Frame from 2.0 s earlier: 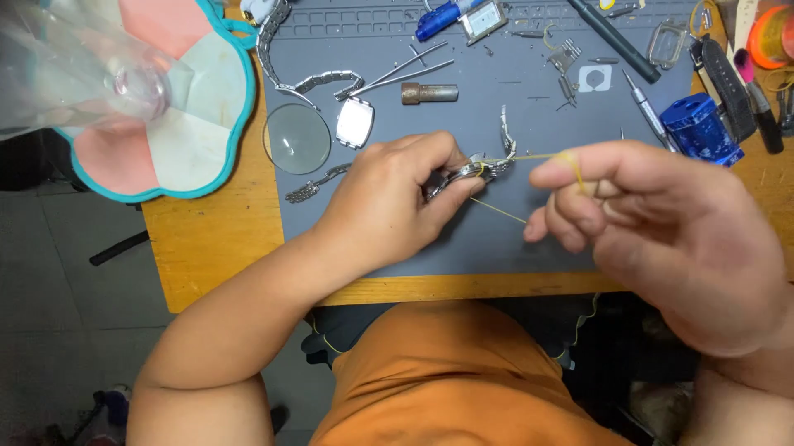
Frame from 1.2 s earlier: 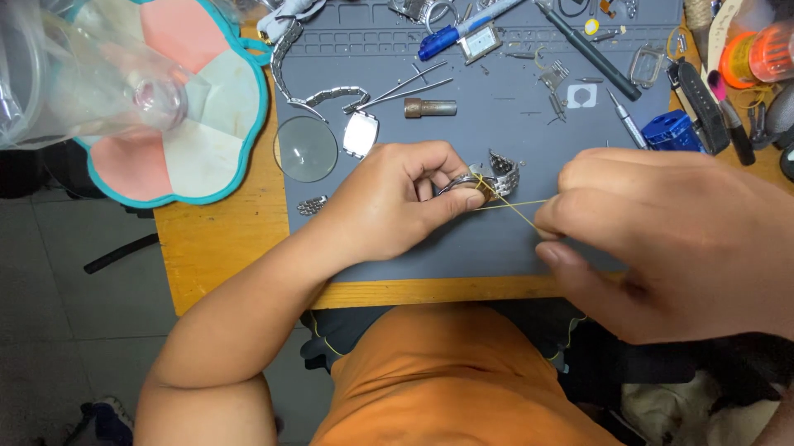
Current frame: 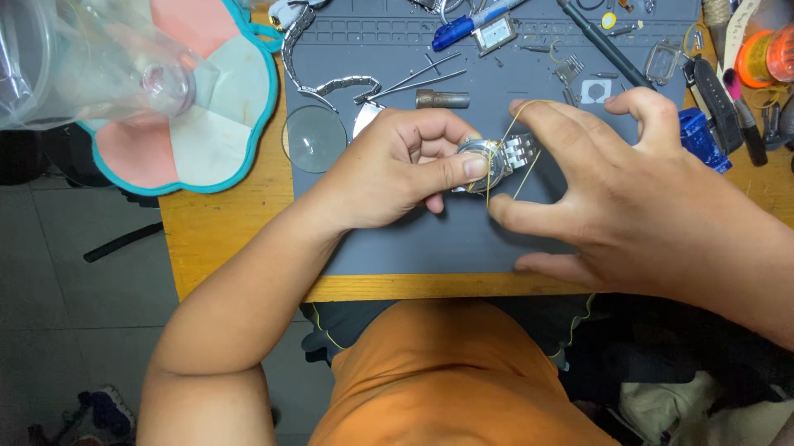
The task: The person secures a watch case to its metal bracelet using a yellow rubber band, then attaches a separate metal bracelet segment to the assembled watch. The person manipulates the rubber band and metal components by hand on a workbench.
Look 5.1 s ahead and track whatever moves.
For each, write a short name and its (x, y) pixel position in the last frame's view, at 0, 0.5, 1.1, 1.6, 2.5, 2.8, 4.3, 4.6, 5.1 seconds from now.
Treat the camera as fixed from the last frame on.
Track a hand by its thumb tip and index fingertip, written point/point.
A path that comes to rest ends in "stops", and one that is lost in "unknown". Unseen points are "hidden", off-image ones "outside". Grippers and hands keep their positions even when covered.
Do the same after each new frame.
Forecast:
silver watch with metal bracelet: (480, 165) (480, 172) (472, 176) (471, 178) (472, 179) (476, 167) (478, 176) (484, 203) (470, 209)
yellow rubber band: (491, 173) (491, 157) (477, 158) (473, 158) (468, 202) (471, 192) (474, 195) (483, 185) (459, 204)
left hand: (483, 167)/(489, 158) (494, 177)/(490, 171) (479, 176)/(485, 170) (475, 177)/(485, 170) (472, 173)/(483, 172) (474, 162)/(485, 156) (477, 169)/(481, 163) (482, 203)/(490, 188) (461, 229)/(469, 196)
right hand: (517, 260)/(512, 208) (503, 259)/(491, 206) (494, 268)/(491, 212) (474, 252)/(466, 199) (485, 253)/(477, 219) (462, 252)/(465, 227) (476, 212)/(464, 201) (541, 216)/(519, 208) (654, 202)/(564, 122)

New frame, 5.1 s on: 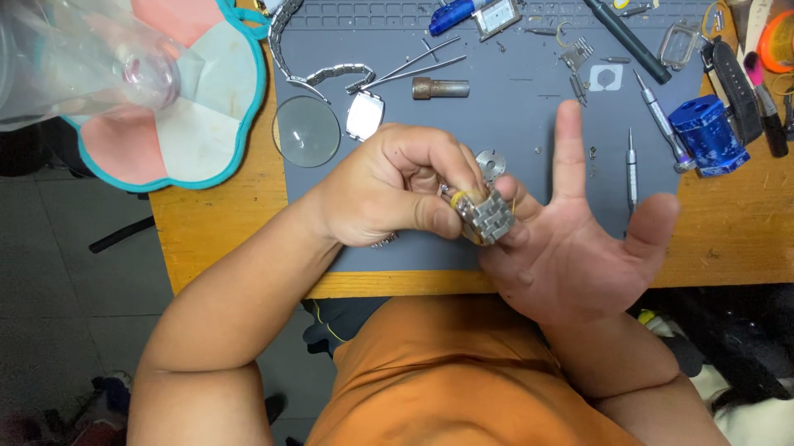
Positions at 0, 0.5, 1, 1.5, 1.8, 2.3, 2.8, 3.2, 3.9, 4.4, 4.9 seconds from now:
silver watch with metal bracelet: (466, 208) (484, 199) (483, 205) (492, 205) (493, 215) (505, 222) (501, 211) (495, 209) (491, 215) (489, 202) (471, 198)
yellow rubber band: (457, 199) (473, 190) (475, 198) (495, 205) (497, 216) (511, 220) (510, 210) (504, 209) (506, 215) (504, 199) (497, 183)
left hand: (457, 229)/(465, 194) (475, 222)/(478, 182) (477, 226)/(479, 186) (489, 225)/(487, 199) (496, 233)/(497, 213) (513, 228)/(500, 224) (511, 219)/(495, 220) (505, 225)/(501, 199) (500, 224)/(466, 216) (494, 204)/(465, 206) (485, 195)/(469, 193)
right hand: (665, 199)/(569, 112) (710, 231)/(587, 106) (722, 245)/(597, 106) (758, 258)/(618, 100) (767, 264)/(650, 103) (525, 243)/(693, 127) (525, 239)/(660, 133) (519, 232)/(642, 121) (529, 237)/(644, 133) (530, 233)/(648, 157) (515, 248)/(550, 202)

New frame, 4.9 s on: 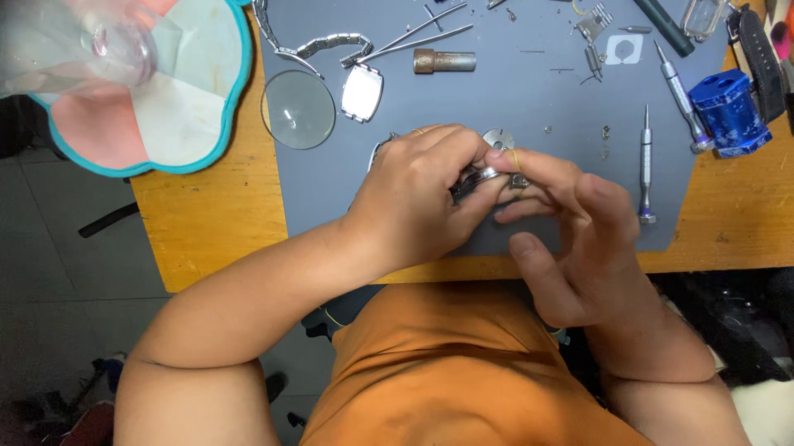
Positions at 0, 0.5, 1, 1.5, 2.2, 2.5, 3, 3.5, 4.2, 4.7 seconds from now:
silver watch with metal bracelet: (481, 177) (471, 178) (485, 171) (487, 169) (489, 171) (481, 152) (493, 131) (504, 137) (493, 111) (490, 98)
yellow rubber band: (515, 161) (503, 164) (501, 169) (509, 167) (512, 170) (499, 154) (486, 126) (500, 137) (495, 111) (490, 98)
left hand: (496, 174)/(479, 172) (484, 175)/(479, 167) (500, 173)/(481, 170) (494, 175)/(478, 167) (488, 182)/(476, 178) (497, 160)/(470, 165) (501, 148)/(493, 139) (495, 163)/(498, 133) (483, 124)/(485, 108) (477, 115)/(480, 91)
right hand: (529, 233)/(582, 183) (523, 253)/(535, 219) (531, 246)/(532, 240) (536, 207)/(534, 227) (552, 198)/(580, 124) (530, 187)/(580, 203) (506, 174)/(550, 156) (511, 168)/(553, 145) (510, 183)/(596, 163) (581, 196)/(673, 104)

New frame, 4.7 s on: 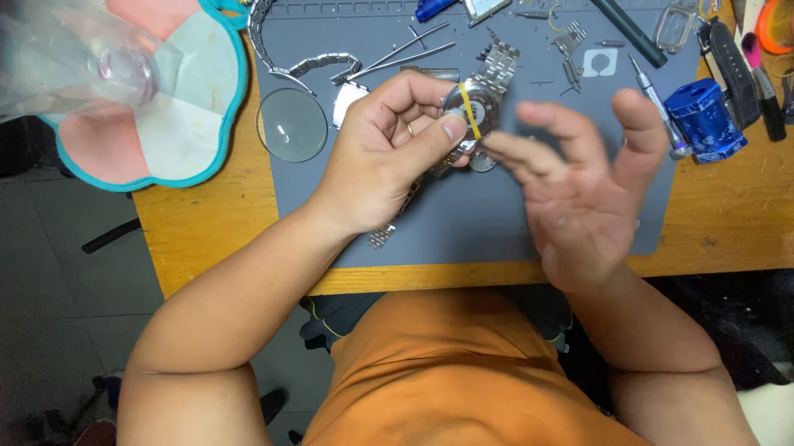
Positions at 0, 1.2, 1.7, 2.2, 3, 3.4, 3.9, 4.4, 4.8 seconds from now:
silver watch with metal bracelet: (470, 110) (428, 106) (425, 105) (458, 120) (462, 116) (459, 118) (466, 134) (421, 105) (442, 118)
yellow rubber band: (470, 110) (429, 111) (428, 117) (452, 116) (459, 115) (446, 109) (450, 121) (403, 105) (442, 119)
yellow rubber band: hidden outside outside outside outside (598, 55) (537, 94) (541, 101) (553, 83)
left hand: (459, 126)/(462, 104) (424, 113)/(418, 95) (419, 112)/(414, 98) (456, 127)/(454, 109) (454, 124)/(472, 101) (466, 124)/(465, 109) (468, 134)/(462, 115) (437, 102)/(407, 102) (417, 107)/(483, 83)

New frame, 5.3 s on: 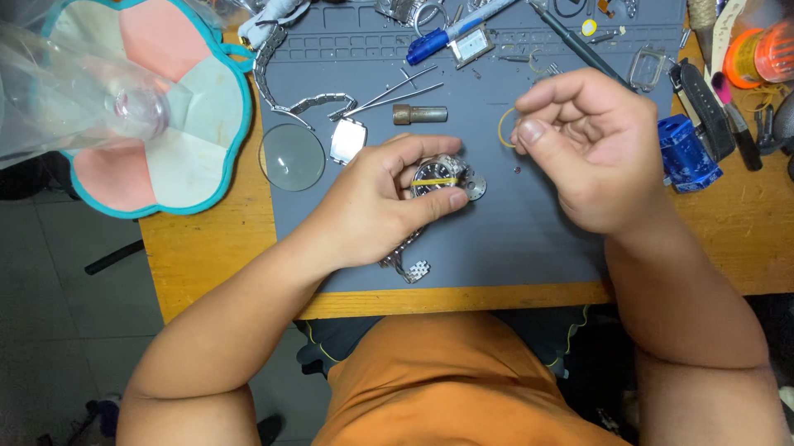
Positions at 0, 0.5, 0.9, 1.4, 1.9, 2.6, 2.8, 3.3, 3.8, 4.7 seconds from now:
silver watch with metal bracelet: (434, 181) (454, 175) (446, 187) (440, 180) (449, 184) (445, 192) (444, 195) (444, 194) (449, 179) (464, 175)
yellow rubber band: (434, 182) (455, 176) (454, 178) (452, 181) (450, 184) (451, 199) (450, 203) (459, 200) (451, 181) (465, 173)
yellow rubber band: (511, 128) (512, 124) (472, 166) (482, 174) (506, 154) (489, 153) (485, 157) (492, 166) (450, 152) (465, 150)
left hand: (462, 196)/(461, 148) (437, 165)/(460, 128) (463, 188)/(470, 163) (454, 172)/(453, 178) (440, 186)/(451, 139) (437, 186)/(453, 127) (438, 187)/(459, 134) (454, 190)/(461, 108) (435, 190)/(458, 91) (466, 188)/(461, 170)
right hand: (522, 121)/(524, 104) (526, 123)/(534, 81) (491, 187)/(486, 160) (505, 174)/(506, 122) (538, 202)/(488, 148) (524, 175)/(467, 134) (533, 160)/(459, 142) (563, 175)/(459, 144) (454, 201)/(444, 158) (478, 187)/(462, 162)

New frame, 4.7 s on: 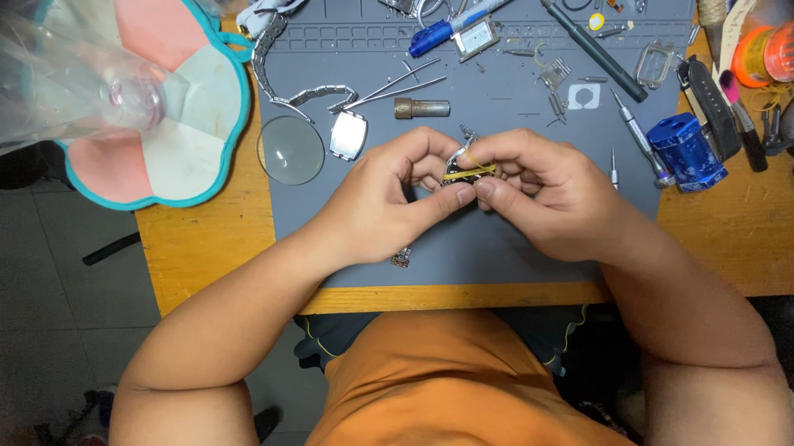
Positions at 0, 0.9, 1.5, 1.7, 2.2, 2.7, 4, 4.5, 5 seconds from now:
silver watch with metal bracelet: (468, 176) (455, 175) (449, 172) (447, 172) (434, 162) (403, 129) (353, 85) (410, 138) (407, 125)
yellow rubber band: (469, 173) (464, 178) (458, 170) (458, 172) (445, 158) (411, 121) (349, 76) (424, 141) (423, 129)
yellow rubber band: (470, 151) (447, 193) (447, 192) (448, 190) (457, 175) (469, 183) (460, 136) (498, 156) (492, 158)
left hand: (470, 189)/(466, 170) (453, 165)/(455, 182) (446, 163)/(446, 166) (448, 161)/(455, 157) (435, 151)/(439, 138) (399, 111)/(404, 103) (326, 85)/(326, 50) (399, 147)/(401, 122) (396, 137)/(401, 104)
right hand: (482, 187)/(466, 162) (464, 194)/(442, 199) (469, 190)/(450, 195) (466, 191)/(448, 194) (461, 207)/(483, 209) (500, 277)/(540, 267) (601, 113)/(589, 168) (711, 138)/(558, 51) (708, 121)/(516, 63)

